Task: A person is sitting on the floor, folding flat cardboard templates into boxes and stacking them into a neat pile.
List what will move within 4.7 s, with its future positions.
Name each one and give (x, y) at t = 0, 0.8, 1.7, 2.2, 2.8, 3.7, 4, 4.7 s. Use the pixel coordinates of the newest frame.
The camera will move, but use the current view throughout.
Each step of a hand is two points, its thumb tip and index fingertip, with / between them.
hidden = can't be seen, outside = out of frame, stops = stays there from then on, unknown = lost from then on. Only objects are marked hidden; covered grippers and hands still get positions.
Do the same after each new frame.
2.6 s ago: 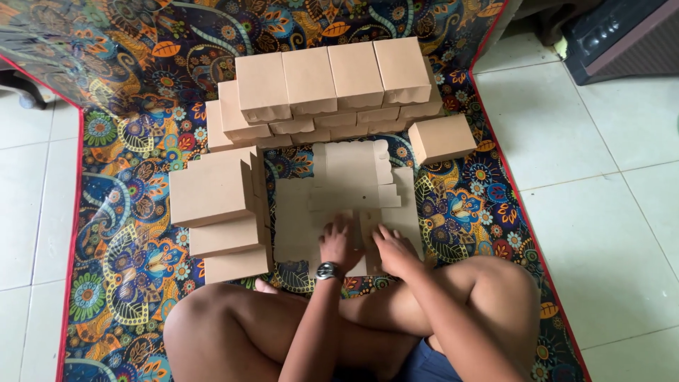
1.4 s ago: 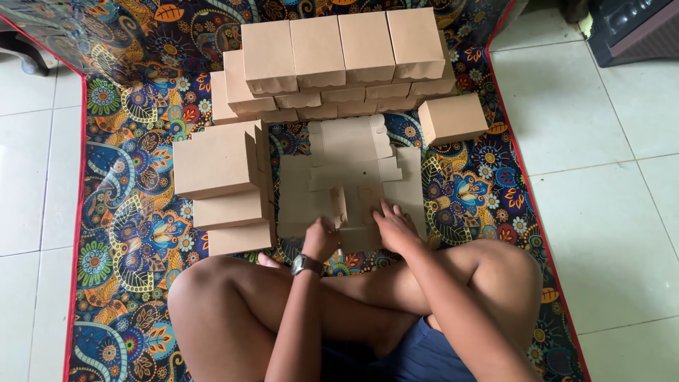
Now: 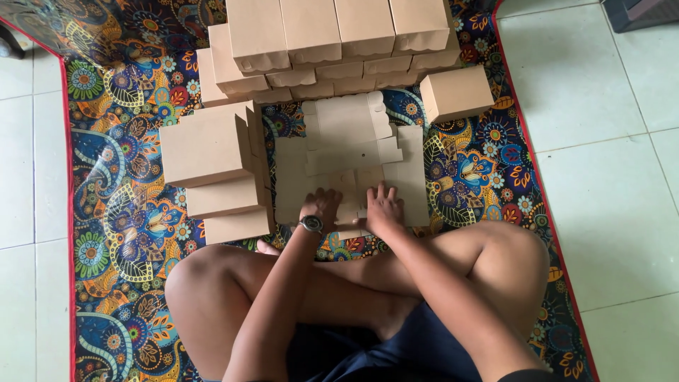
brown cardboard box template: (349, 161) (349, 167) (357, 176) stops
left hand: (338, 225)/(337, 201) (344, 245)/(345, 209) (341, 185)/(332, 171) (369, 191)/(370, 172) (366, 194)/(366, 177) (335, 181)/(331, 165) (344, 184)/(332, 178) (341, 190)/(338, 186)
right hand: (357, 222)/(373, 194) (359, 212)/(372, 192) (388, 186)/(387, 170) (379, 195)/(373, 184) (387, 192)/(382, 172) (357, 202)/(355, 192) (360, 200)/(356, 185) (373, 184)/(383, 170)

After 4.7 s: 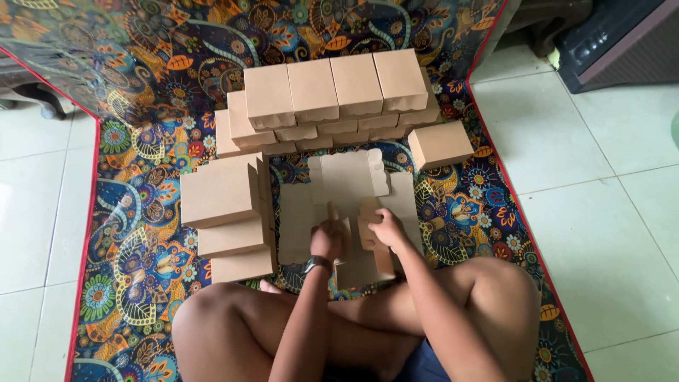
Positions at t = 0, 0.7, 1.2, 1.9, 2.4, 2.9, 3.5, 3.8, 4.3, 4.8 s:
brown cardboard box template: (351, 216) (356, 246) (360, 244) (361, 248) (362, 247) (363, 244) (361, 249) (355, 243) (351, 220) (349, 220)
left hand: (340, 232)/(336, 228) (327, 234)/(318, 229) (338, 226)/(334, 221) (334, 233)/(335, 221) (335, 229)/(324, 204) (335, 227)/(329, 199) (338, 227)/(328, 204) (328, 225)/(324, 225) (343, 225)/(340, 225) (342, 273)/(347, 256)
right hand: (368, 225)/(378, 212) (388, 224)/(393, 212) (383, 226)/(373, 216) (381, 222)/(379, 217) (376, 218)/(385, 202) (374, 210)/(374, 192) (365, 207)/(371, 191) (381, 220)/(383, 207) (379, 212)/(371, 201) (382, 282)/(369, 261)

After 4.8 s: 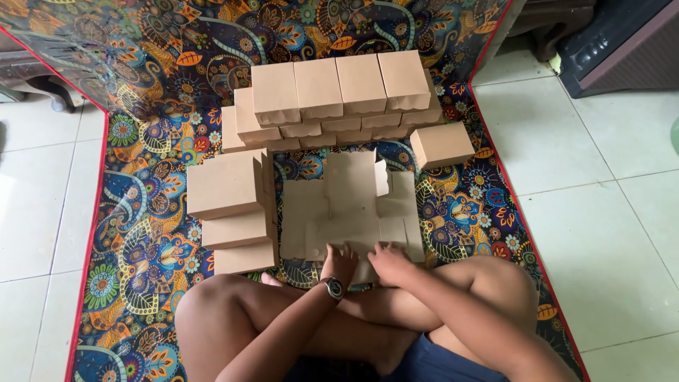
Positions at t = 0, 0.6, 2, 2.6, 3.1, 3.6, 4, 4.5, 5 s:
brown cardboard box template: (353, 215) (355, 212) (355, 213) (359, 203) (359, 198) (365, 205) (360, 205) (366, 216) (368, 220)
left hand: (345, 268)/(351, 252) (343, 244)/(347, 238) (329, 263)/(344, 229) (338, 219)/(339, 202) (354, 232)/(351, 198) (342, 235)/(348, 201) (339, 229)/(348, 202) (340, 196)/(321, 177) (343, 175)/(330, 164)
right hand: (385, 276)/(373, 255) (374, 242)/(369, 236) (386, 257)/(366, 230) (390, 217)/(385, 214) (364, 221)/(362, 191) (401, 232)/(380, 197) (388, 218)/(385, 200) (385, 189)/(394, 180) (388, 166)/(396, 161)

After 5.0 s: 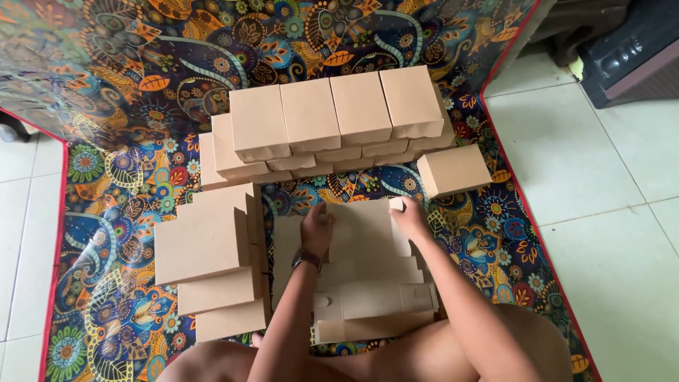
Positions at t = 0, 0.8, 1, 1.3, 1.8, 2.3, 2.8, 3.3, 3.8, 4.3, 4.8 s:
brown cardboard box template: (367, 267) (369, 282) (370, 283) (371, 288) (366, 270) (358, 269) (356, 268) (367, 268) (362, 282) stops
left hand: (337, 215)/(323, 203) (348, 251)/(352, 231) (347, 250)/(351, 233) (347, 245)/(350, 235) (339, 233)/(341, 231) (341, 266)/(343, 258) (334, 269)/(340, 257) (338, 269)/(340, 260) (338, 261)/(349, 254) (345, 315)/(351, 300) (353, 317)/(352, 296)
right hand: (388, 208)/(396, 199) (365, 247)/(357, 235) (393, 244)/(388, 228) (400, 243)/(399, 234) (391, 233)/(391, 232) (381, 268)/(370, 256) (356, 255)/(342, 240) (404, 267)/(397, 234) (408, 251)/(397, 247) (377, 301)/(379, 292) (351, 272)/(362, 263)

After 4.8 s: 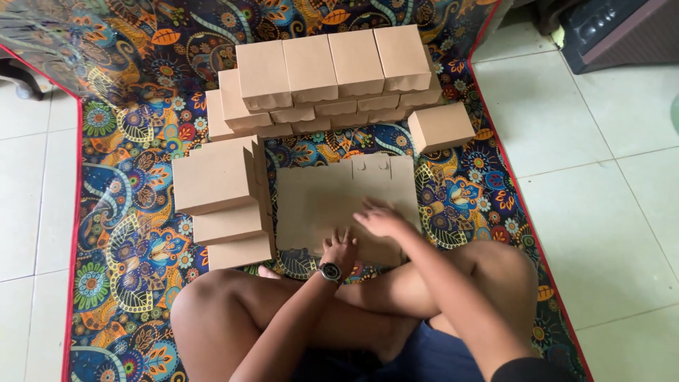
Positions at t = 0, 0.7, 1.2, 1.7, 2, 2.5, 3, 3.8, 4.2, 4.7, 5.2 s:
brown cardboard box template: (359, 227) (365, 208) (353, 201) (352, 198) (350, 199) (356, 192) (355, 192) (356, 193) (348, 185) (346, 189) (345, 190)
left hand: (353, 259)/(352, 242) (341, 176)/(351, 161) (315, 230)/(308, 226) (319, 231)/(318, 230) (315, 230)/(315, 228) (342, 231)/(333, 220) (341, 234)/(335, 223) (350, 233)/(340, 227) (319, 224)/(307, 203) (364, 231)/(365, 232) (352, 227)/(359, 223)
right hand: (352, 213)/(361, 209) (421, 187)/(428, 184) (406, 220)/(411, 212) (339, 251)/(339, 246) (341, 254)/(336, 254) (350, 233)/(349, 235) (351, 234)/(349, 231) (359, 238)/(347, 225) (397, 219)/(410, 209) (393, 227)/(389, 225) (369, 224)/(371, 232)

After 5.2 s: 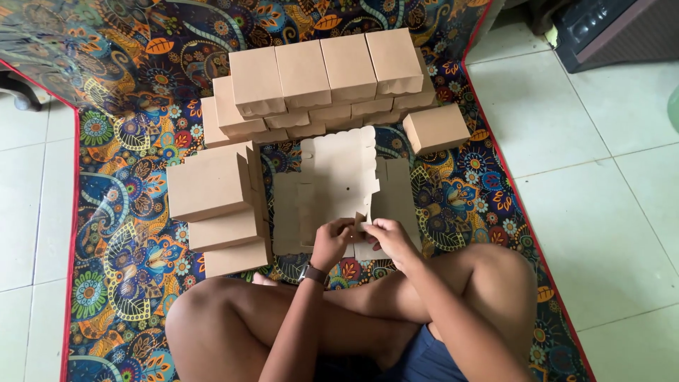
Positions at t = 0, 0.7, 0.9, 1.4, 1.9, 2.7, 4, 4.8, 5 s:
brown cardboard box template: (339, 192) (337, 192) (345, 192) (367, 193) (382, 188) (376, 202) (344, 199) (331, 204) (328, 203)
left hand: (347, 229)/(354, 225) (361, 223)/(362, 224) (323, 211)/(311, 200) (366, 237)/(348, 200) (353, 217)/(350, 220) (345, 215)/(345, 221) (360, 209)/(351, 215) (361, 226)/(356, 205) (356, 221)/(356, 209)
right hand: (364, 226)/(366, 234) (358, 224)/(372, 216) (372, 226)/(384, 208) (381, 197)/(396, 190) (365, 200)/(365, 199) (354, 210)/(351, 212) (350, 240)/(378, 203) (373, 219)/(373, 225) (369, 215)/(373, 229)

